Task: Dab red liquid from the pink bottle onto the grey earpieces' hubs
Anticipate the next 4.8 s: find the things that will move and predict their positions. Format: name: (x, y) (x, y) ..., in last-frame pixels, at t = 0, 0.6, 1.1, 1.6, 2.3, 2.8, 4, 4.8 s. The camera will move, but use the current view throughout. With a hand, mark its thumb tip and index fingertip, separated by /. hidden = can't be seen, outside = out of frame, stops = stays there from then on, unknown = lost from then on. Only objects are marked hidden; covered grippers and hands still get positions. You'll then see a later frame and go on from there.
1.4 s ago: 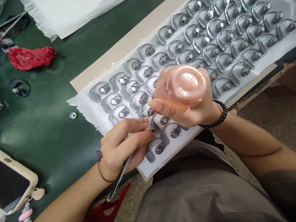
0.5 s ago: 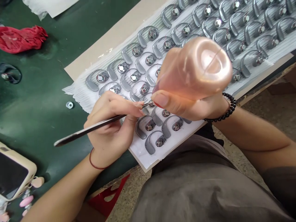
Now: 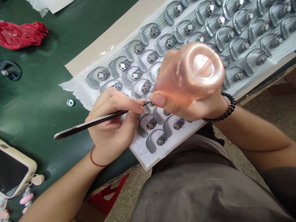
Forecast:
pink squeeze bottle of red liquid: (191, 74) (189, 70) (191, 67) hidden hidden (166, 41) (158, 54) (160, 59)
black metal tweezers: (103, 119) (104, 119) (103, 120) (108, 123) (147, 136) (149, 139) stops
left hand: (145, 103)/(142, 112) (142, 107)/(143, 112) (142, 106)/(143, 112) (141, 111)/(145, 116) (154, 122)/(155, 123) (155, 122)/(155, 122) (153, 121)/(153, 124) (151, 119)/(153, 121)
right hand: (150, 100)/(168, 97) (154, 98)/(168, 92) (153, 100)/(168, 90) unknown

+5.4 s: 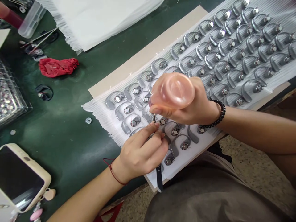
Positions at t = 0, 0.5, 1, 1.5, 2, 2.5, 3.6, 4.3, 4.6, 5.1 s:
black metal tweezers: (158, 159) (158, 159) (158, 158) (157, 159) (157, 159) (140, 157) (121, 138) (121, 138) (121, 138) (125, 138)
left hand: (162, 139)/(164, 141) (162, 140)/(164, 141) (163, 140)/(164, 141) (162, 139)/(164, 141) (161, 140)/(163, 141) (152, 134)/(161, 140) (145, 124)/(150, 132) (145, 123)/(149, 131) (145, 123)/(149, 131) (147, 126)/(153, 133)
right hand: (149, 113)/(156, 96) (149, 111)/(159, 98) (150, 110)/(158, 98) (148, 114)/(153, 91) (149, 116)/(153, 93) (148, 114)/(158, 98) (150, 114)/(169, 106) (150, 112)/(162, 101) (153, 108)/(164, 101) unknown

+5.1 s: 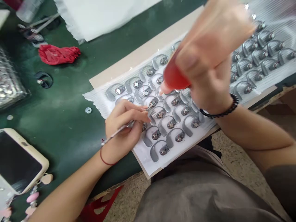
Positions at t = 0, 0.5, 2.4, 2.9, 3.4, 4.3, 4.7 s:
pink squeeze bottle of red liquid: hidden hidden (154, 70) (155, 70) (156, 71) (161, 67) (159, 68)
black metal tweezers: (125, 126) (129, 144) (154, 125) stops
left hand: (146, 117)/(151, 123) (147, 120)/(158, 115) (154, 118)/(156, 118) stops

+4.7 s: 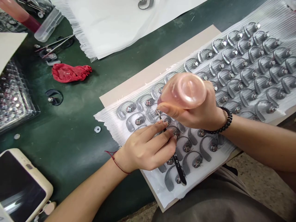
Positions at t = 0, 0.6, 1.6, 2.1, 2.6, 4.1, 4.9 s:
pink squeeze bottle of red liquid: (183, 93) (180, 93) (181, 92) (181, 94) (180, 96) (218, 63) (181, 79)
black metal tweezers: (173, 151) (168, 157) (130, 133) (127, 129) (123, 122) (125, 123) (157, 146)
left hand: (170, 142)/(172, 142) (168, 139)/(171, 138) (154, 119)/(156, 121) (154, 117)/(154, 121) (152, 114)/(152, 116) (151, 115)/(152, 117) (160, 127)/(159, 131)

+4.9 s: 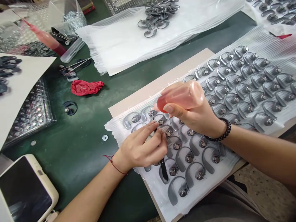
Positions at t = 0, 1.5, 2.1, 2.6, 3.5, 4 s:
pink squeeze bottle of red liquid: (180, 97) (173, 108) (173, 108) (173, 109) (174, 109) (177, 105)
black metal tweezers: (161, 155) (164, 151) stops
right hand: (162, 110)/(163, 108) (156, 122)/(160, 113) (156, 121)/(160, 112) (156, 123)/(159, 112) (156, 123)/(159, 111) (157, 119)/(161, 108)

